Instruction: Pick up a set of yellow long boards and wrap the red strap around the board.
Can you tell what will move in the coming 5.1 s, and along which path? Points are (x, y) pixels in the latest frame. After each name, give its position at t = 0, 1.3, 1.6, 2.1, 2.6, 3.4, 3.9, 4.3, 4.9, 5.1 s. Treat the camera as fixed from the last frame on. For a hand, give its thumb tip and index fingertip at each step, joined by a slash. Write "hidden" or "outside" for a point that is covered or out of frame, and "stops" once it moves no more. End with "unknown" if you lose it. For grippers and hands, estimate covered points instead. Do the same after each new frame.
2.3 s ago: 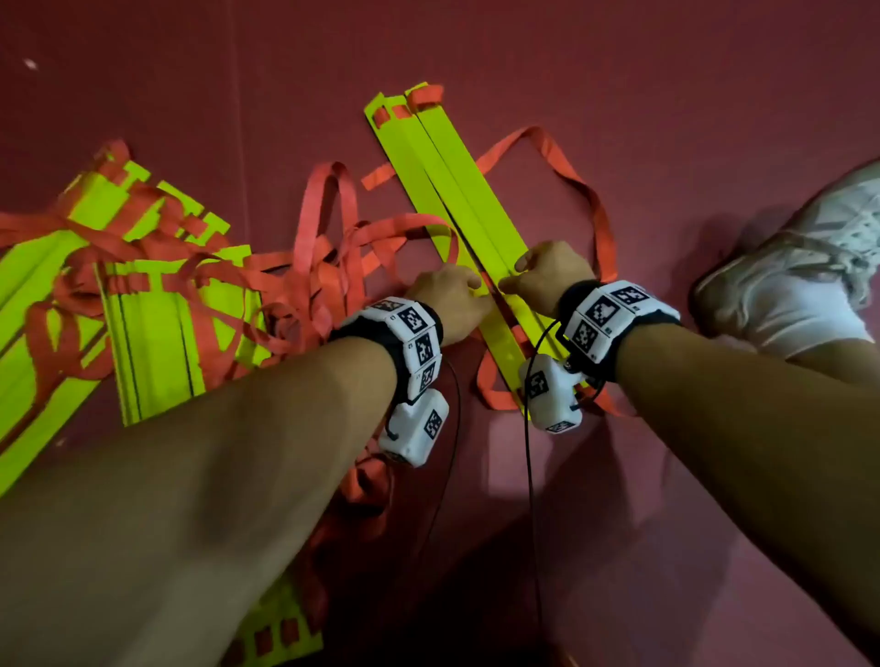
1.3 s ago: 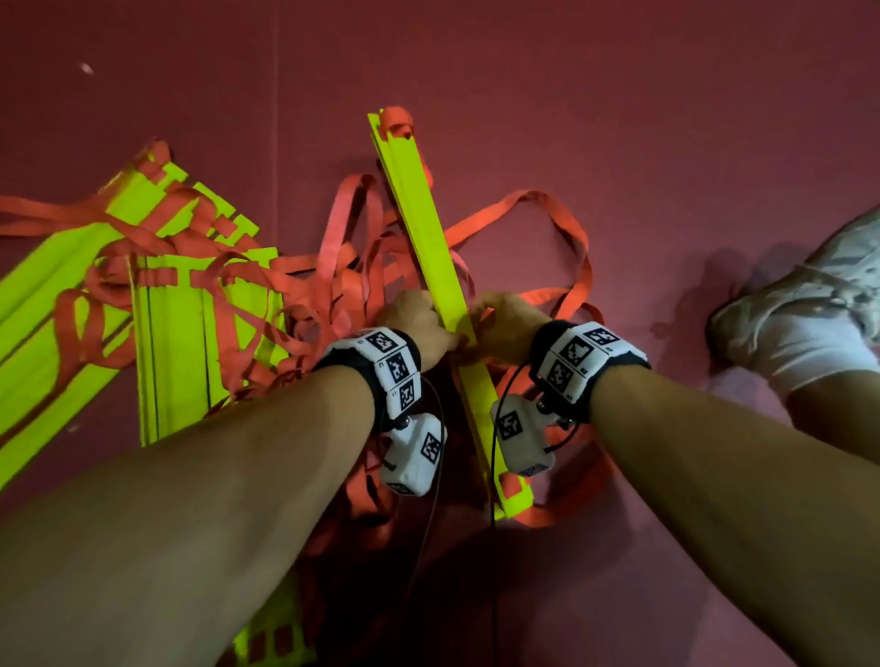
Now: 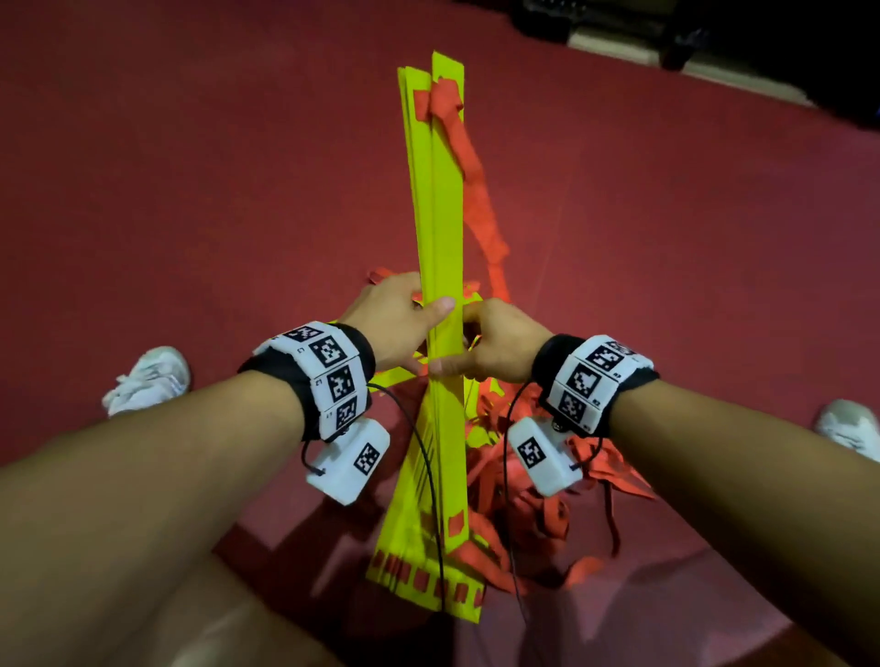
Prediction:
bundle of long yellow boards: (443, 303) (459, 315) (449, 305) (445, 300) (461, 300) (462, 334) (467, 353) (474, 359) (452, 337) (445, 332)
red strap: (476, 193) (480, 249) (482, 254) (480, 256) (472, 252) (460, 291) (450, 307) (448, 313) (435, 308) (433, 306)
left hand: (451, 301)/(453, 309) (482, 323)/(477, 337) (473, 309)/(471, 316) (467, 290)/(465, 317) (502, 308)/(477, 303) (480, 324)/(465, 326) (473, 342)/(463, 356) (472, 342)/(473, 326) (432, 270)/(439, 289) (427, 263)/(424, 289)
right hand: (428, 369)/(452, 360) (479, 263)/(482, 277) (480, 274)/(489, 285) (487, 273)/(504, 283) (487, 268)/(475, 290) (481, 286)/(490, 300) (467, 301)/(484, 327) (460, 311)/(485, 345) (462, 322)/(471, 359) (460, 325)/(475, 362)

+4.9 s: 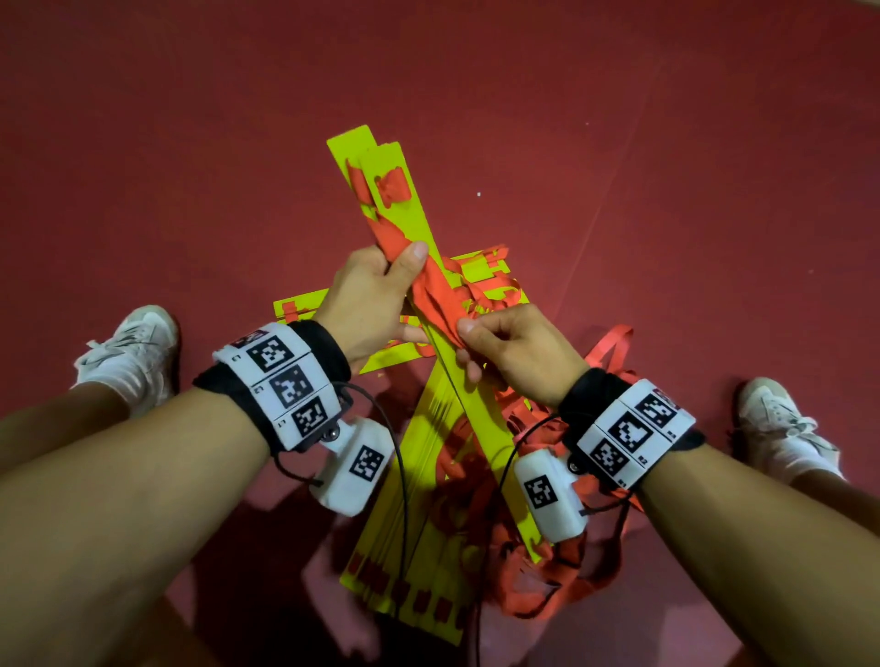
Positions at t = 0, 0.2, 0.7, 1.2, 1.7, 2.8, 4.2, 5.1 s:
bundle of long yellow boards: (444, 337) (436, 329) (447, 322) (454, 328) (413, 269) (376, 215) (333, 259) (332, 365)
red strap: (433, 292) (430, 288) (430, 281) (429, 260) (416, 269) (421, 286) (406, 292) (482, 354)
left hand: (422, 246)/(431, 272) (416, 237)/(415, 269) (407, 227)/(426, 252) (448, 274)/(448, 267) (390, 220)/(386, 223) (387, 231)/(400, 240) (296, 228)/(310, 251) (502, 386)/(490, 327)
right hand: (459, 318)/(467, 366) (456, 322)/(472, 372) (452, 325)/(477, 364) (458, 314)/(475, 361) (474, 346)/(472, 373) (472, 340)/(487, 324) (503, 319)/(518, 349) (490, 332)/(514, 360)

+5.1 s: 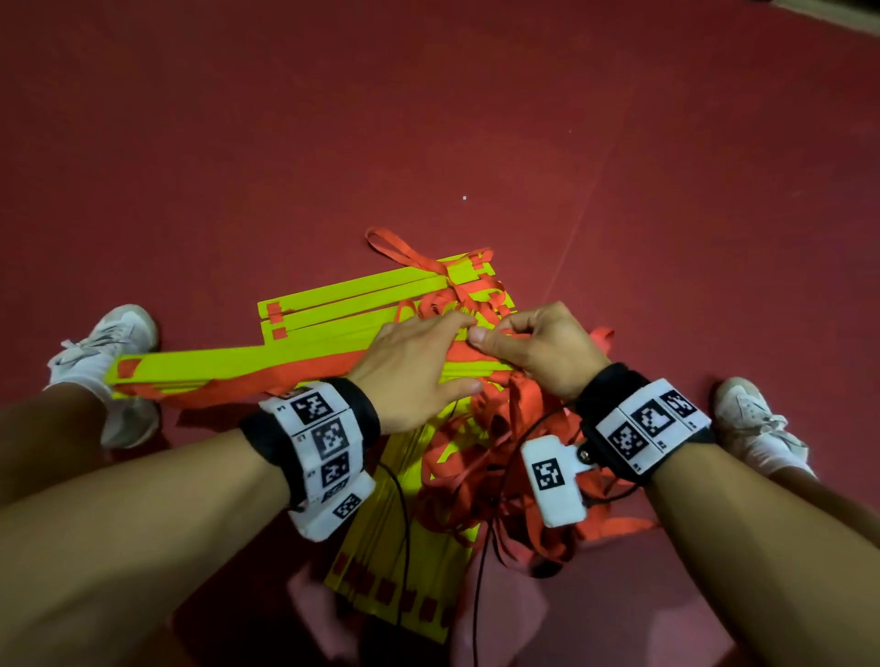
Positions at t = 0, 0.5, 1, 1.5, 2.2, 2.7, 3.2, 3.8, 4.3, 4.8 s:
bundle of long yellow boards: (316, 363) (341, 386) (397, 401) (410, 422) (423, 414) (427, 422) (431, 420) (422, 418) (406, 414) (406, 412)
red strap: (465, 352) (494, 329) (482, 317) (469, 295) (473, 282) (468, 296) (475, 312) (472, 300) (463, 300) (463, 300)
left hand: (484, 383)/(473, 325) (476, 361)/(457, 308) (477, 313)/(463, 298) (491, 309)/(481, 348) (441, 271)/(468, 328) (440, 278)/(488, 334) (449, 295)/(491, 320) (461, 281)/(482, 321) (429, 265)/(449, 308) (421, 261)/(451, 307)
right hand: (472, 330)/(496, 357) (500, 292)/(502, 306) (487, 312)/(500, 340) (488, 292)/(492, 323) (494, 282)/(485, 312) (475, 303)/(473, 269) (470, 312)/(470, 296) (464, 303)/(478, 284) (487, 300)/(494, 332) (487, 324)/(493, 328)

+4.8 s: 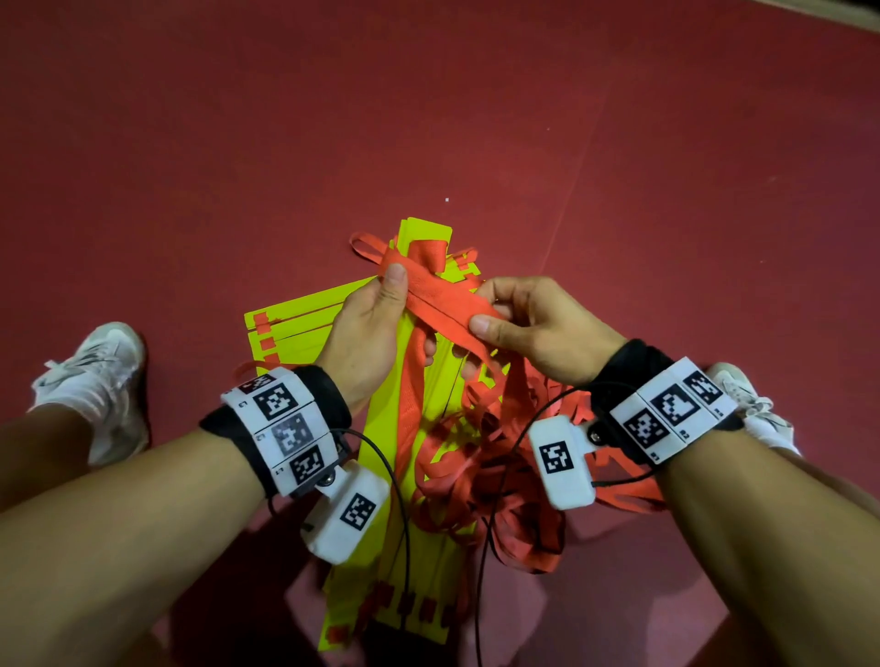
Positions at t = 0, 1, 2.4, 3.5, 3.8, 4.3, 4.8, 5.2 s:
bundle of long yellow boards: (389, 413) (400, 424) (411, 418) (436, 409) (437, 405) (436, 409) (430, 414) (427, 411)
left hand: (396, 262)/(430, 306) (416, 260)/(448, 311) (447, 285)/(427, 326) (424, 308)/(429, 298) (427, 308)/(419, 294) (425, 306)/(427, 297) (446, 343)/(439, 284) (433, 335)/(430, 286)
right hand: (466, 321)/(471, 324) (443, 301)/(428, 286) (454, 301)/(453, 302) (471, 313)/(473, 324) (477, 316)/(486, 332) (470, 328)/(477, 340) (479, 308)/(489, 315) (464, 326)/(472, 340)

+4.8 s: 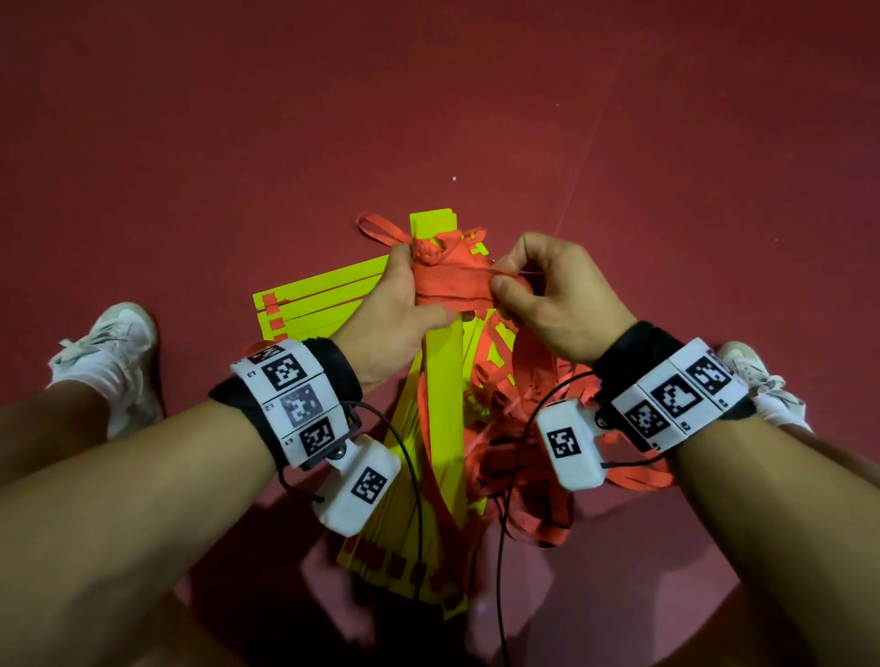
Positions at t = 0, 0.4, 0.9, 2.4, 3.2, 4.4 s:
left hand: (459, 314)/(452, 256) (446, 309)/(443, 258) (462, 318)/(455, 263) (441, 295)/(438, 281) (465, 280)/(474, 298) (444, 287)/(456, 300)
right hand: (492, 280)/(503, 287) (478, 296)/(486, 310) (479, 291)/(488, 300) (468, 308)/(468, 311) (468, 298)/(461, 297) (456, 316)/(466, 325)

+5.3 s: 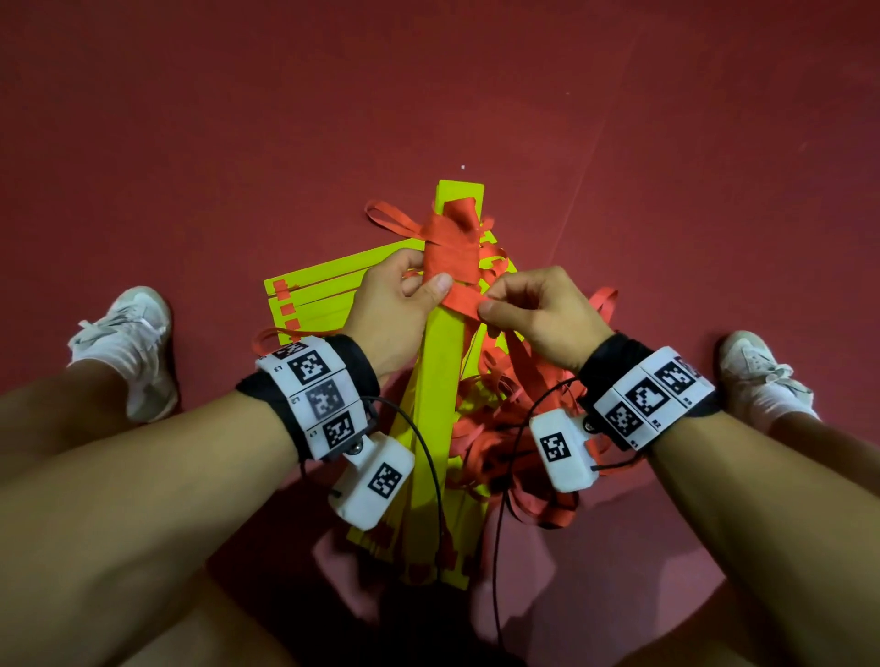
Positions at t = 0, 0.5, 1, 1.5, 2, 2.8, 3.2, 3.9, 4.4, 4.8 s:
red strap: (454, 268) (454, 264) (461, 267) (459, 267) (453, 270) (445, 264) (445, 260) (444, 266) (442, 265) (436, 257)
left hand: (445, 279)/(450, 270) (449, 270)/(455, 270) (453, 272)/(454, 268) (455, 267)/(453, 277) (469, 289)/(470, 295) (453, 275)/(449, 291) (454, 267)/(453, 284) (451, 267)/(462, 276) (436, 272)/(453, 269) (491, 280)/(449, 263)
right hand: (474, 304)/(483, 322) (474, 301)/(474, 307) (470, 309)/(474, 321) (477, 304)/(473, 320) (466, 312)/(466, 330) (447, 326)/(464, 320) (450, 317)/(476, 328) (469, 313)/(489, 336) (462, 318)/(471, 328) (459, 319)/(462, 339)

